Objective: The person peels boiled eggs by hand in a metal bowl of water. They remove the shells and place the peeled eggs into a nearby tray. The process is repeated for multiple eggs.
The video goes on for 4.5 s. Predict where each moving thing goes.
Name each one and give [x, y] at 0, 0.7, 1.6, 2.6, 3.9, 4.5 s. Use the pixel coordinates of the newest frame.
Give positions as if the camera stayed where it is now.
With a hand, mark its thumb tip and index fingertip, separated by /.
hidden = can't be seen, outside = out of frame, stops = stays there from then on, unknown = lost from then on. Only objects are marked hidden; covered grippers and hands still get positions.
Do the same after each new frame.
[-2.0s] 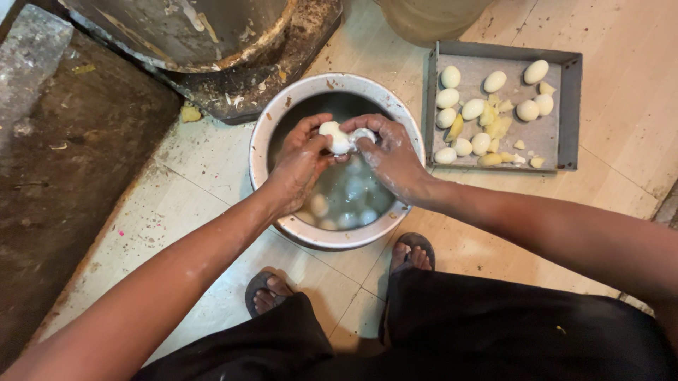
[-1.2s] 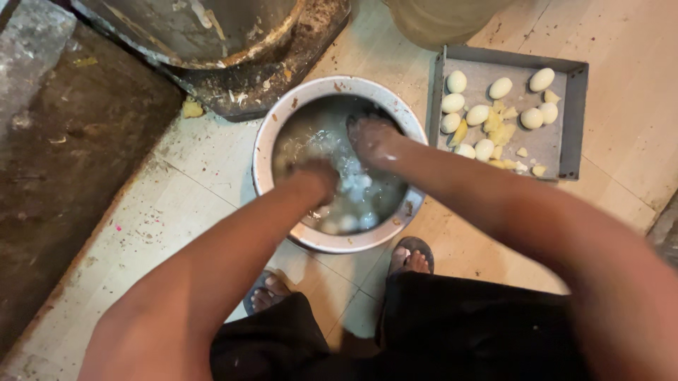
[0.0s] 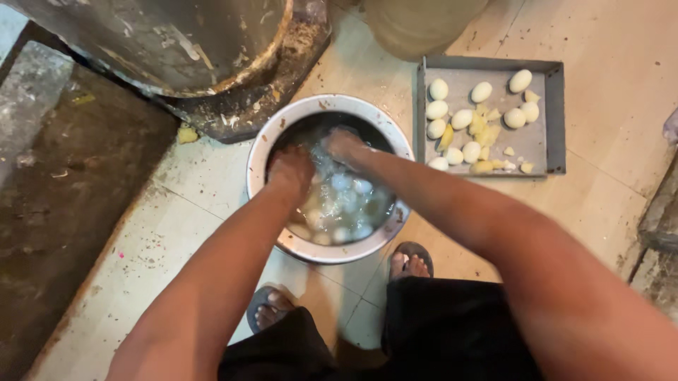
white boiled egg: hidden [341, 152] [456, 78] stops
left hand: [298, 182]/[298, 163] [312, 119]/[329, 138] [302, 186]/[325, 160] [315, 150]/[318, 136] [310, 148]/[302, 134] [321, 148]/[314, 136]
right hand: [323, 139]/[323, 147] [327, 171]/[322, 147] [343, 208]/[323, 201] [340, 218]/[328, 217] [340, 159]/[328, 126] [343, 161]/[330, 133]

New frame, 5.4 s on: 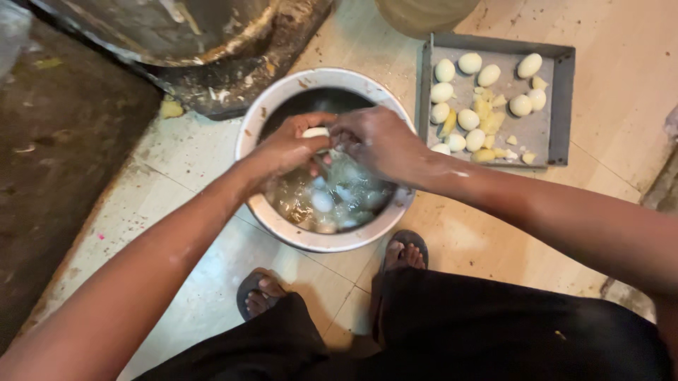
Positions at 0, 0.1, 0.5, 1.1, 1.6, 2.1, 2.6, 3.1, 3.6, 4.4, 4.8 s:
white boiled egg: [316, 134] [320, 146] [320, 155] [485, 79] [469, 82] stops
torn white boiled egg: hidden hidden hidden hidden [329, 148] [328, 211] [330, 221] [322, 137] [319, 142] [322, 130] [322, 134]
left hand: [333, 142]/[339, 129] [315, 104]/[338, 122] [287, 87]/[313, 76] [325, 216]/[342, 209] [301, 110]/[332, 142] [315, 127]/[314, 114] [312, 124]/[310, 116] [306, 127]/[322, 119] [307, 139]/[316, 119] [318, 137]/[324, 109] [330, 146]/[331, 113]
right hand: [346, 148]/[333, 133] [340, 145]/[331, 118] [316, 182]/[307, 134] [464, 110]/[462, 85] [327, 164]/[306, 111] [322, 214]/[317, 211] [324, 215]/[310, 212] [337, 125]/[328, 114] [328, 140]/[324, 122] [339, 133]/[333, 113] [346, 124]/[342, 103]

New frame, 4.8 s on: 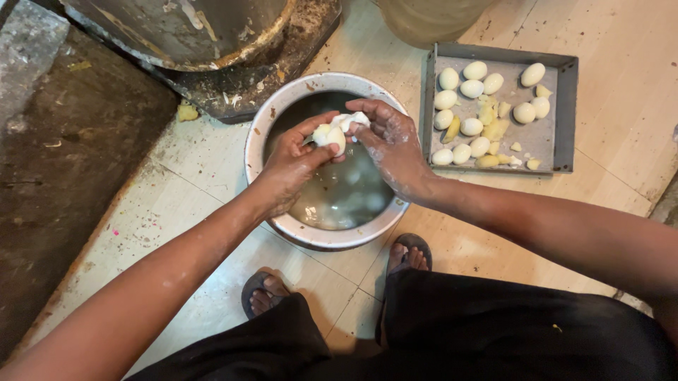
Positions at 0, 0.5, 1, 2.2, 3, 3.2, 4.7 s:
torn white boiled egg: [329, 137] [315, 134] [327, 129] [334, 144] [311, 152] [313, 153] [364, 128]
left hand: [337, 148]/[339, 117] [318, 126]/[320, 120] [310, 113]/[326, 112] [343, 158]/[339, 161] [305, 89]/[352, 111] [311, 91]/[350, 103] [297, 95]/[327, 75]
right hand: [353, 127]/[349, 107] [351, 141]/[347, 121] [343, 136]/[337, 116] [358, 135]/[343, 119] [328, 156]/[323, 137] [328, 156]/[322, 139] [383, 80]/[338, 102]

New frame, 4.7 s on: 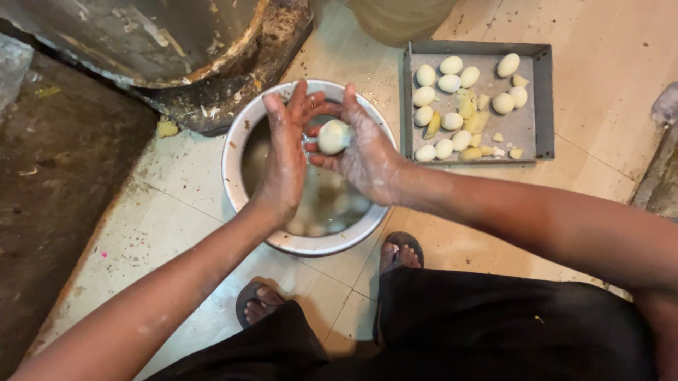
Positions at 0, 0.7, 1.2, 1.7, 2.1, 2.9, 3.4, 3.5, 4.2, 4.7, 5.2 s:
torn white boiled egg: [334, 137] [448, 143] [488, 145] stops
white boiled egg: hidden hidden hidden hidden hidden [316, 200] [319, 228] [318, 222] [294, 158] [302, 157] [296, 151]
left hand: [264, 107]/[300, 83] [289, 164]/[293, 147] [306, 210]/[314, 203] [301, 202]/[305, 193] [295, 174]/[297, 165] [302, 150]/[295, 130] [300, 146]/[292, 130] [300, 146]/[292, 128] [287, 142]/[294, 138] [289, 142]/[304, 142] [281, 132]/[302, 143]
right hand: [355, 85]/[314, 109] [479, 146]/[478, 133] [418, 61]/[415, 54] [354, 213]/[342, 207] [346, 237]/[328, 226] [305, 218]/[309, 222] [309, 224]/[304, 219] [306, 225]/[301, 223] [302, 149]/[297, 142] [305, 172]/[299, 143] [313, 154]/[308, 130]

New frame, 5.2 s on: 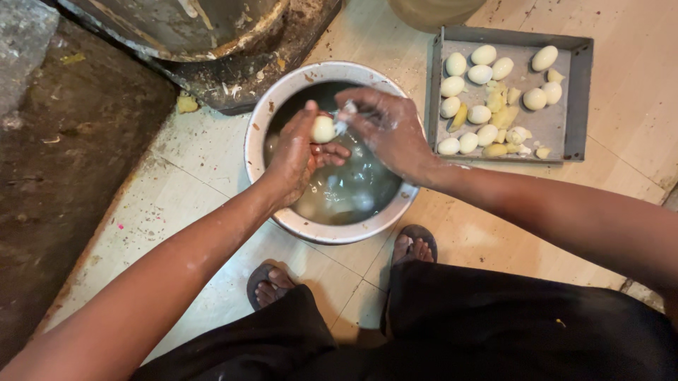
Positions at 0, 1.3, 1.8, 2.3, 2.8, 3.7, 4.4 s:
white boiled egg: [322, 129] [353, 134] [463, 16] [496, 47] [466, 87] stops
left hand: [309, 108]/[329, 121] [330, 100]/[330, 105] [339, 187]/[350, 159] [310, 179]/[325, 162] [302, 140]/[314, 138] [307, 140]/[310, 142] [320, 136]/[330, 126]
right hand: [343, 132]/[338, 107] [338, 144]/[334, 115] [451, 30]/[450, 2] [482, 48]/[488, 35] [317, 173]/[309, 167] [331, 173]/[325, 144] [345, 205]/[329, 200]

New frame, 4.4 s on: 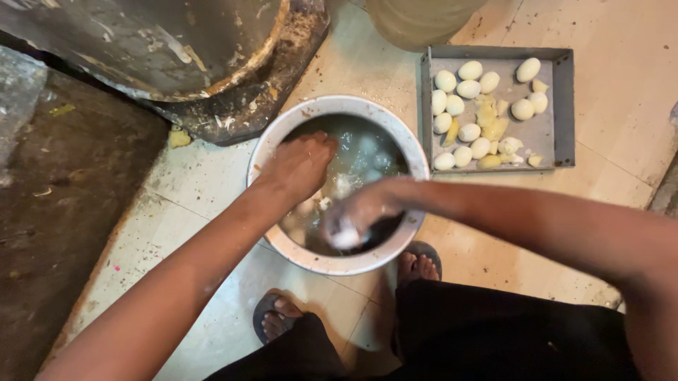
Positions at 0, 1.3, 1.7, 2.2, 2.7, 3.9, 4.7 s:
white boiled egg: [345, 236] [329, 166] [329, 160] [325, 154] [304, 157] [379, 105] [476, 122]
left hand: [315, 163]/[325, 153] [317, 158]/[326, 146] [325, 158]/[323, 139] [322, 158]/[329, 138] [319, 156]/[316, 147] [328, 180]/[322, 167] [324, 235]/[326, 224]
right hand: [346, 230]/[328, 224] [338, 160]/[322, 145] [342, 148]/[334, 142] [336, 164]/[327, 141] [354, 146]/[359, 138] [359, 125]/[362, 114] [359, 134]/[352, 128]

